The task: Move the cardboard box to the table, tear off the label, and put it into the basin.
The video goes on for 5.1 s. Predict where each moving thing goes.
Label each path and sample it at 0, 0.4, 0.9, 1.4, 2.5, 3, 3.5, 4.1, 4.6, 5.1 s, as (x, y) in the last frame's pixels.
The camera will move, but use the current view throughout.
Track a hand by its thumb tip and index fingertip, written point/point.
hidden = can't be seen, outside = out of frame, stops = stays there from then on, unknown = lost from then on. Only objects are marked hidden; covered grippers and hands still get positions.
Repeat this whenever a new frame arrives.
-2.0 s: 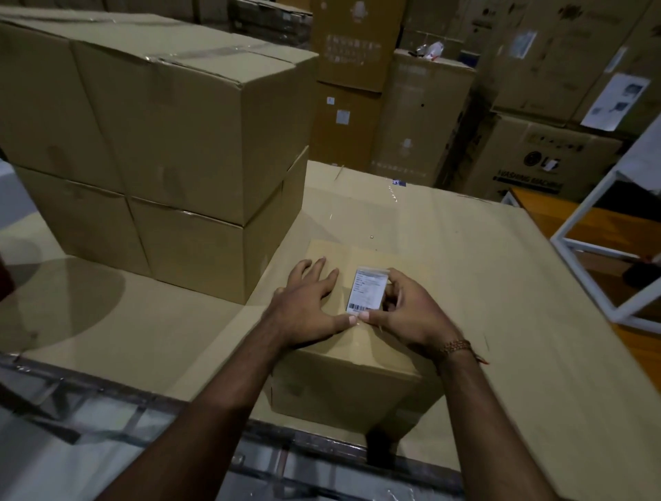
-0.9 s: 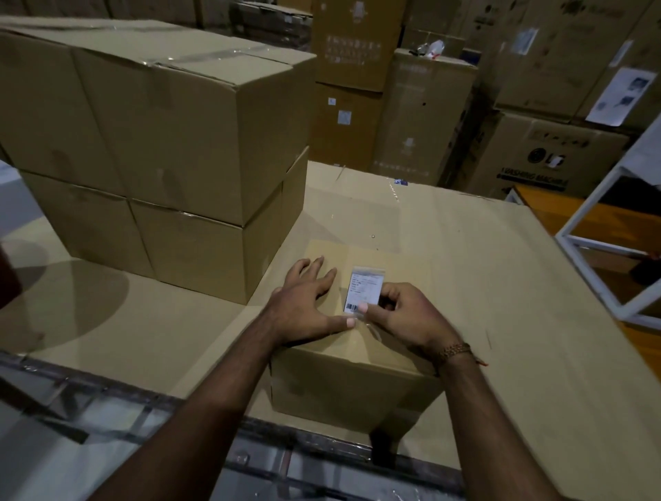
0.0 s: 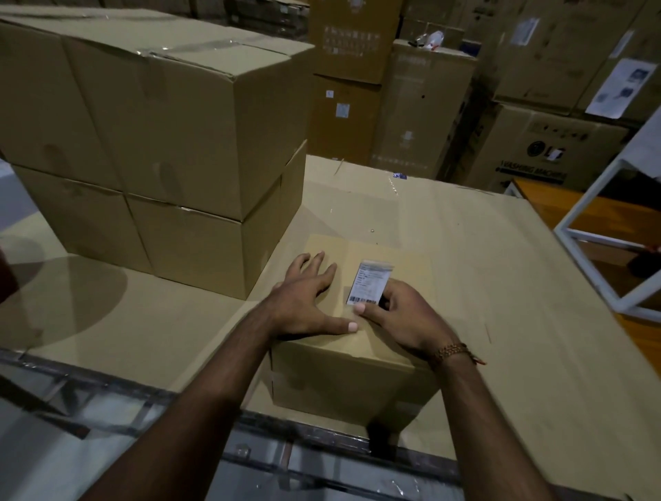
small cardboard box: (355, 331) (354, 329) (355, 329) (355, 328) (352, 331) (145, 296) stops
white barcode label: (369, 284) (366, 284) (368, 284) (370, 282) (388, 273) (363, 264) (61, 258) outside outside outside
left hand: (357, 326)/(335, 260) (353, 336)/(334, 261) (352, 337)/(334, 261) (354, 336)/(334, 261) (355, 331)/(334, 261) (296, 289)/(302, 276) outside/(10, 257) outside outside outside
right hand: (358, 302)/(356, 280) (355, 301)/(356, 285) (358, 300)/(359, 283) (356, 299)/(357, 281) (371, 289)/(372, 286) (371, 271)/(356, 272) (81, 275)/(111, 246) outside outside outside

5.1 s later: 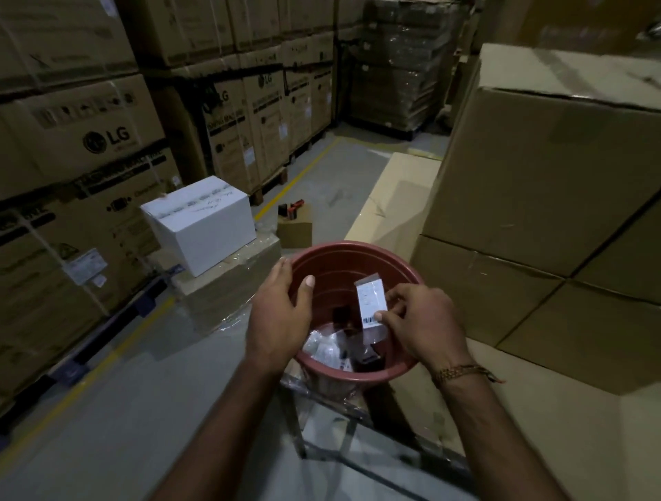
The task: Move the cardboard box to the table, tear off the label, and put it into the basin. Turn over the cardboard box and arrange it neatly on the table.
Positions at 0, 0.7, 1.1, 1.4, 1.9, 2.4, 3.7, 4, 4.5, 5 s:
white barcode label: (372, 304) (328, 345) hidden hidden hidden hidden hidden hidden hidden hidden
left hand: (308, 275)/(294, 255) (307, 279)/(285, 255) (340, 290)/(331, 259) (431, 329)/(431, 298) outside outside outside outside outside outside
right hand: (372, 313)/(383, 301) (371, 292)/(383, 285) (398, 309)/(398, 297) (504, 371)/(502, 350) outside outside outside outside outside outside

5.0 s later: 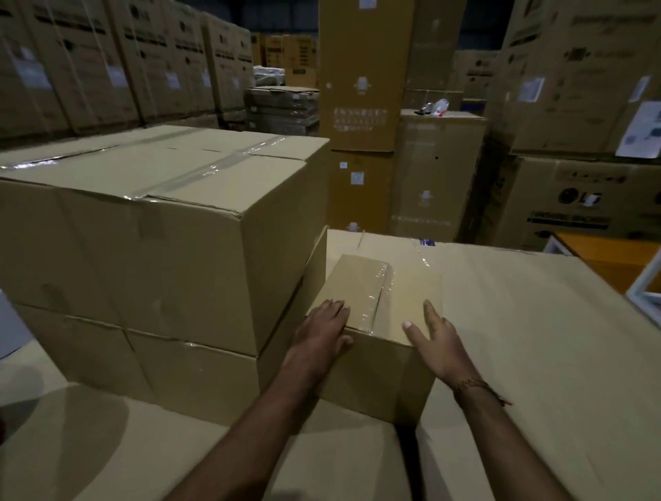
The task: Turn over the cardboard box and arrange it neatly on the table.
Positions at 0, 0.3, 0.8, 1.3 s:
small cardboard box: (374, 336) (368, 321) (359, 307) (358, 304)
left hand: (349, 334)/(347, 301) (319, 312)/(339, 276) (324, 309)/(333, 265) (326, 306)/(328, 260)
right hand: (406, 321)/(428, 299) (400, 295)/(418, 277) (390, 276)/(407, 261) (386, 270)/(402, 257)

